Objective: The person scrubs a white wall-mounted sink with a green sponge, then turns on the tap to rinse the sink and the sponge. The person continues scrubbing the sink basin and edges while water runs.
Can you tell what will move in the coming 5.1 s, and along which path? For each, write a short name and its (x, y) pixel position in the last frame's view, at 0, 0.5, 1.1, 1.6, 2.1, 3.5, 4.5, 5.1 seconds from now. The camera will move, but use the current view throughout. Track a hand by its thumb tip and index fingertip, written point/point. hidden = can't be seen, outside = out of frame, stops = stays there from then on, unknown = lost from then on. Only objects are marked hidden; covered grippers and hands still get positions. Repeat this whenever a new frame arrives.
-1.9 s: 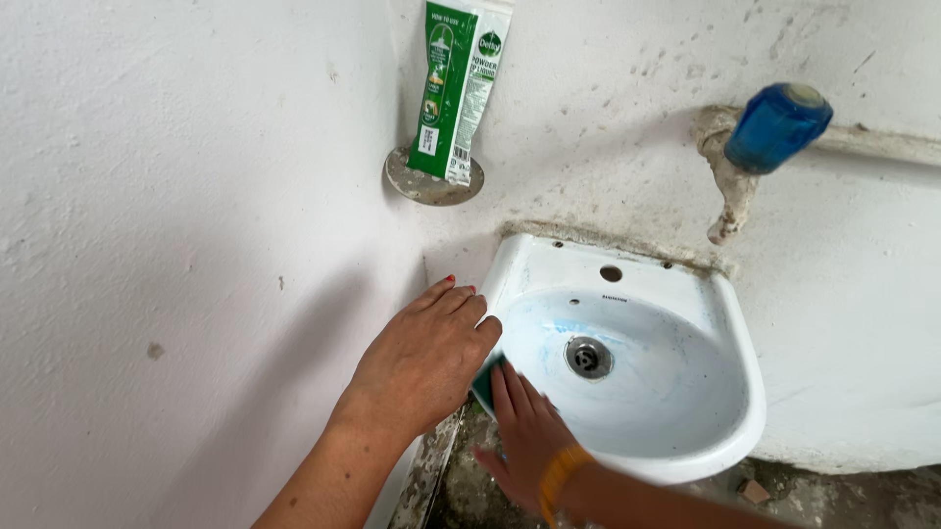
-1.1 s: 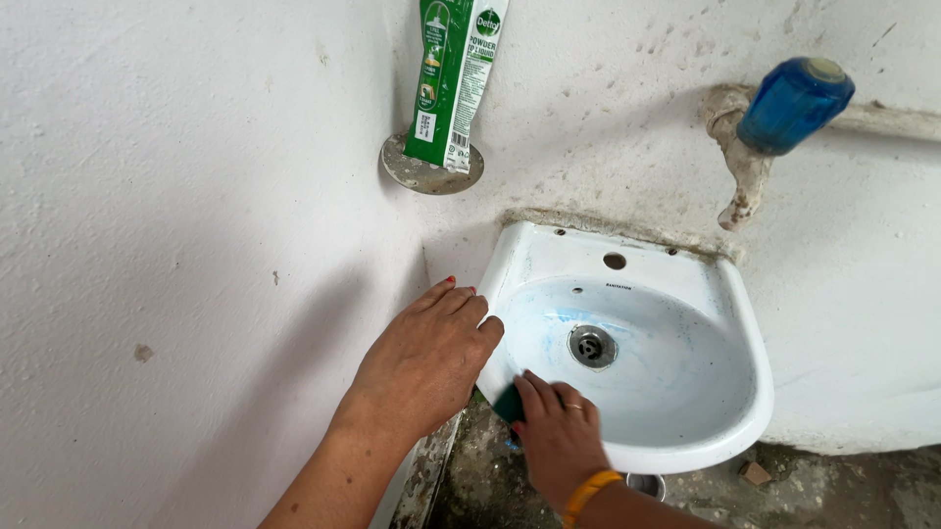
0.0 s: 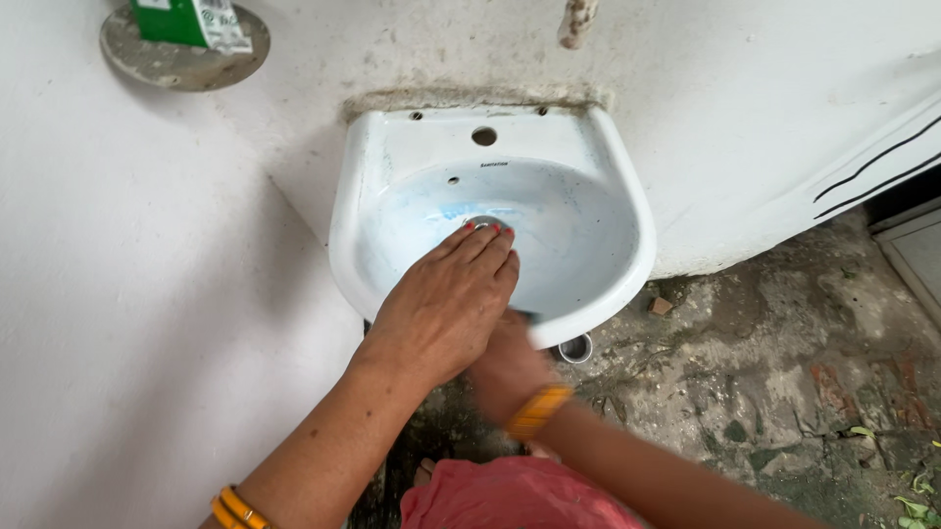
green scouring sponge: (525, 317) (518, 335) (542, 335) (608, 284) hidden (475, 214) (491, 306) (482, 307)
left hand: (478, 284)/(500, 254) (480, 297)/(501, 265) (495, 273)/(512, 247) (488, 282)/(502, 253) (436, 280)/(448, 250) (377, 329)/(392, 290) (407, 269)/(423, 243) (394, 262)/(413, 236)
right hand: (479, 361)/(464, 336) (459, 377)/(439, 345) (582, 332)/(554, 307) (620, 280)/(588, 270) (460, 324)/(456, 325) (483, 259)/(471, 212) (543, 316)/(491, 309) (522, 328)/(482, 294)

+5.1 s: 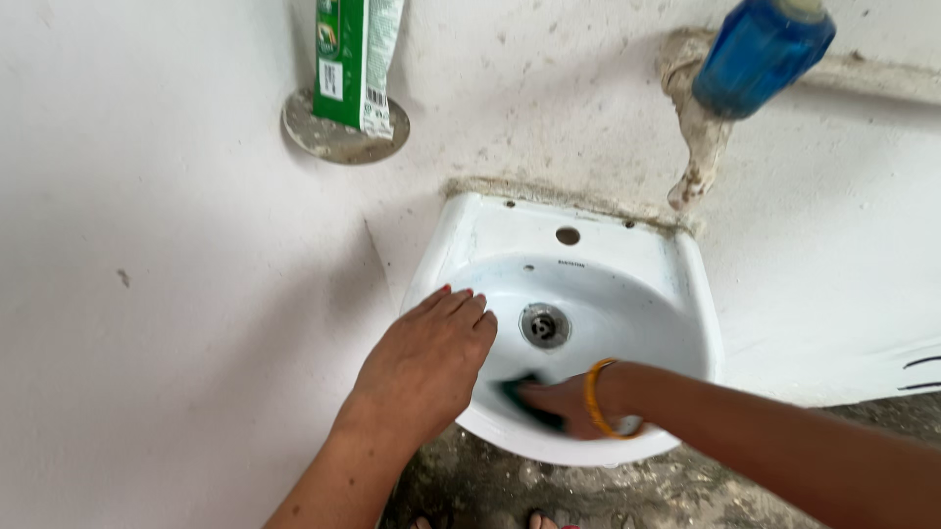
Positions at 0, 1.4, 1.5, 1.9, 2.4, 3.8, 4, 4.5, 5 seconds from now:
green scouring sponge: (526, 397) (536, 276) (558, 287) (525, 280) (456, 240) (630, 278) (665, 309) (663, 276) (654, 274)
left hand: (457, 343)/(480, 320) (421, 318)/(443, 297) (416, 333)/(442, 303) (402, 338)/(429, 306) (403, 337)/(440, 309) (501, 345)/(522, 336) (518, 349)/(540, 338) (503, 362)/(526, 346) (568, 368)/(586, 361)
right hand: (564, 432)/(529, 382) (500, 314)/(503, 304) (508, 324)/(513, 313) (488, 322)/(493, 310) (459, 284)/(467, 230) (657, 313)/(616, 265) (688, 348)/(647, 301) (672, 307)/(652, 261) (687, 314)/(648, 258)

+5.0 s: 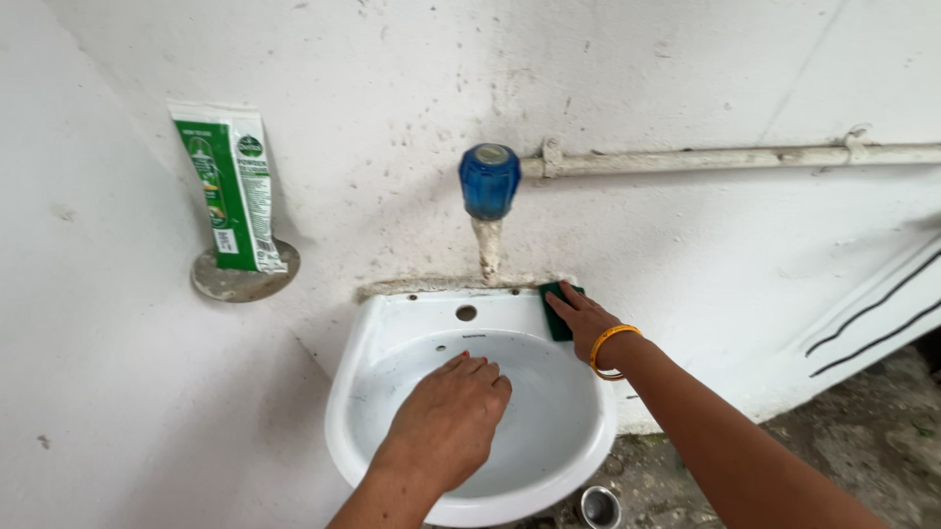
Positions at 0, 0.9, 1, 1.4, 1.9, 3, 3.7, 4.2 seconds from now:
green scouring sponge: (559, 310) (564, 347) (548, 325) (591, 402) (591, 466) (406, 459) (350, 412) (386, 459)
left hand: (466, 410)/(486, 401) (448, 418)/(468, 407) (455, 411)/(476, 389) (446, 431)/(469, 416) (443, 444)/(458, 425) (350, 479)/(371, 433) (252, 479)/(270, 431) (271, 468)/(290, 429)
right hand: (593, 338)/(552, 297) (594, 379)/(553, 337) (581, 355)/(537, 309) (634, 430)/(580, 381) outside/(572, 448) outside/(375, 451) (286, 485)/(325, 410) (341, 496)/(409, 438)

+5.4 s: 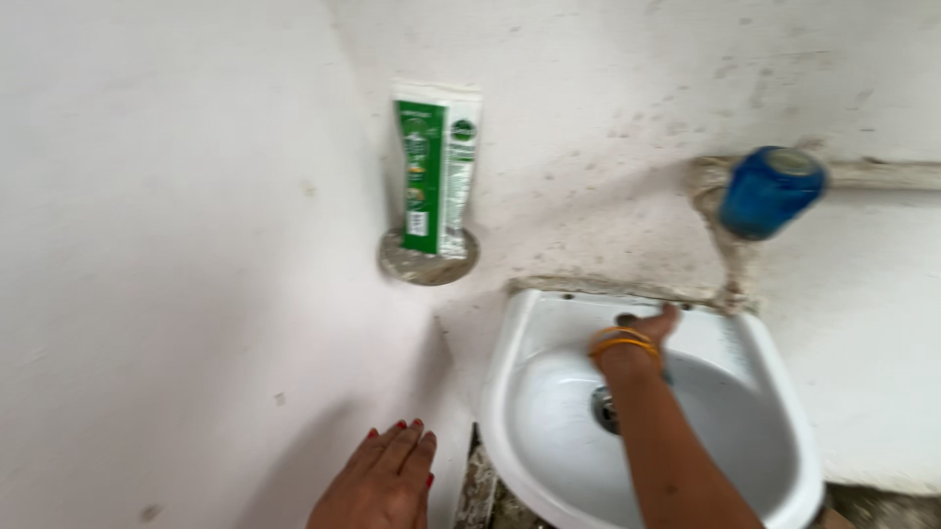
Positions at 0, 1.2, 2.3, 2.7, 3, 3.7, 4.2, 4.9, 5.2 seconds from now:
green scouring sponge: (666, 376) (523, 313) (652, 312) (568, 311) (655, 316) (621, 313) (692, 337) (746, 370) (736, 337)
left hand: (418, 473)/(425, 431) (491, 490)/(494, 460) (551, 367)/(560, 320) (561, 350)/(560, 305) (583, 364)/(581, 320) (606, 362)/(601, 318) (630, 381)/(624, 335) (639, 386)/(632, 336) (659, 379)/(651, 332)
right hand: (675, 336)/(625, 310) (479, 347)/(528, 301) (644, 334)/(644, 315) (561, 348)/(557, 320) (635, 353)/(632, 325) (614, 351)/(613, 322) (681, 355)/(683, 329) (740, 401)/(732, 358) (738, 354)/(741, 316)

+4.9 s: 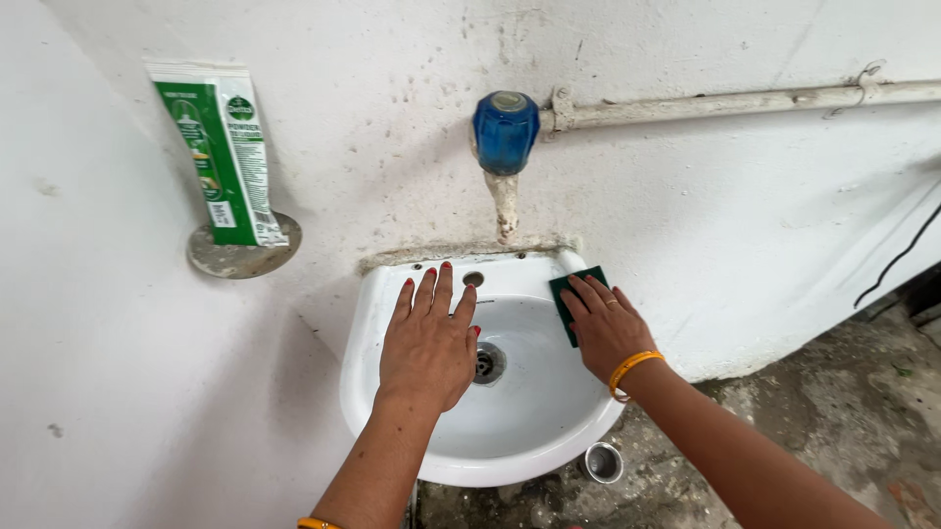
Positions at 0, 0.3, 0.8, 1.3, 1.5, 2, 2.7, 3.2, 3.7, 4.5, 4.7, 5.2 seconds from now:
green scouring sponge: (576, 298) (567, 272) (571, 281) (565, 275) (579, 309) (585, 305) (560, 276) (564, 280) (577, 297) (603, 361) (607, 358) (607, 367)
left hand: (475, 330)/(468, 287) (491, 321)/(483, 281) (533, 325)/(526, 289) (544, 321)/(537, 289) (541, 319)/(533, 289) (537, 320)/(529, 290) (538, 322)/(529, 296) (546, 334)/(542, 300) (546, 346)/(544, 308) (555, 367)/(557, 322) (555, 384)/(559, 337) (558, 395)/(563, 346)
right hand: (575, 326)/(566, 291) (569, 286)/(570, 253) (572, 290)/(572, 256) (567, 285)/(570, 254) (582, 325)/(580, 286) (586, 320)/(589, 282) (562, 292)/(567, 258) (564, 292)/(571, 257) (574, 310)/(587, 273) (591, 376)/(628, 341) (590, 373)/(633, 347) (586, 384)/(636, 359)

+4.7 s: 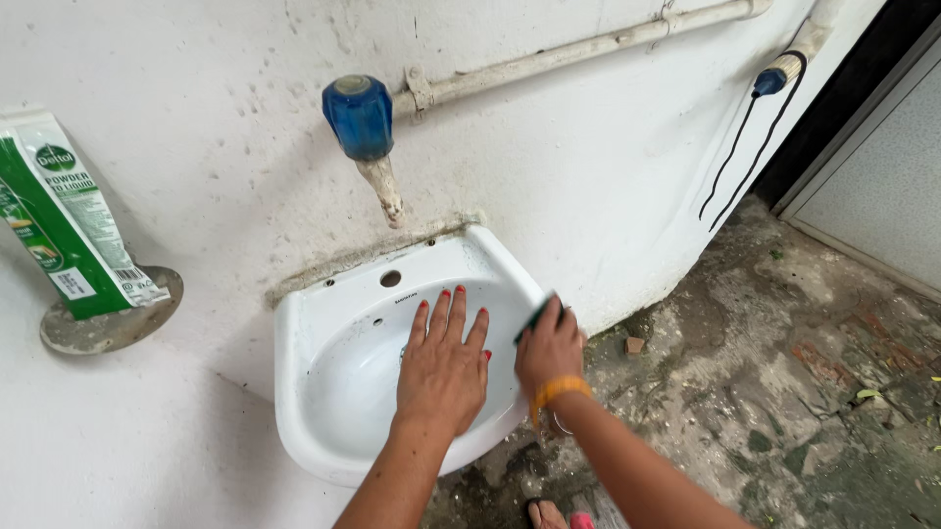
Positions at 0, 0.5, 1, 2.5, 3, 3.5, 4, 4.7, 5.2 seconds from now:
green scouring sponge: (537, 316) (538, 323) (538, 349) (518, 286) (522, 282) (522, 287) (537, 309) (501, 281) (511, 287)
left hand: (487, 352)/(480, 308) (492, 361)/(486, 315) (482, 362)/(476, 317) (462, 367)/(456, 324) (452, 371)/(444, 330) (465, 367)/(457, 325) (471, 337)/(459, 297) (470, 308)/(452, 271) (459, 315)/(444, 280)
right hand: (526, 334)/(556, 298) (523, 345)/(561, 308) (530, 365)/(567, 331) (515, 304)/(535, 270) (520, 294)/(537, 260) (517, 310)/(534, 271) (526, 335)/(549, 293) (498, 306)/(512, 263) (516, 316)/(524, 269)

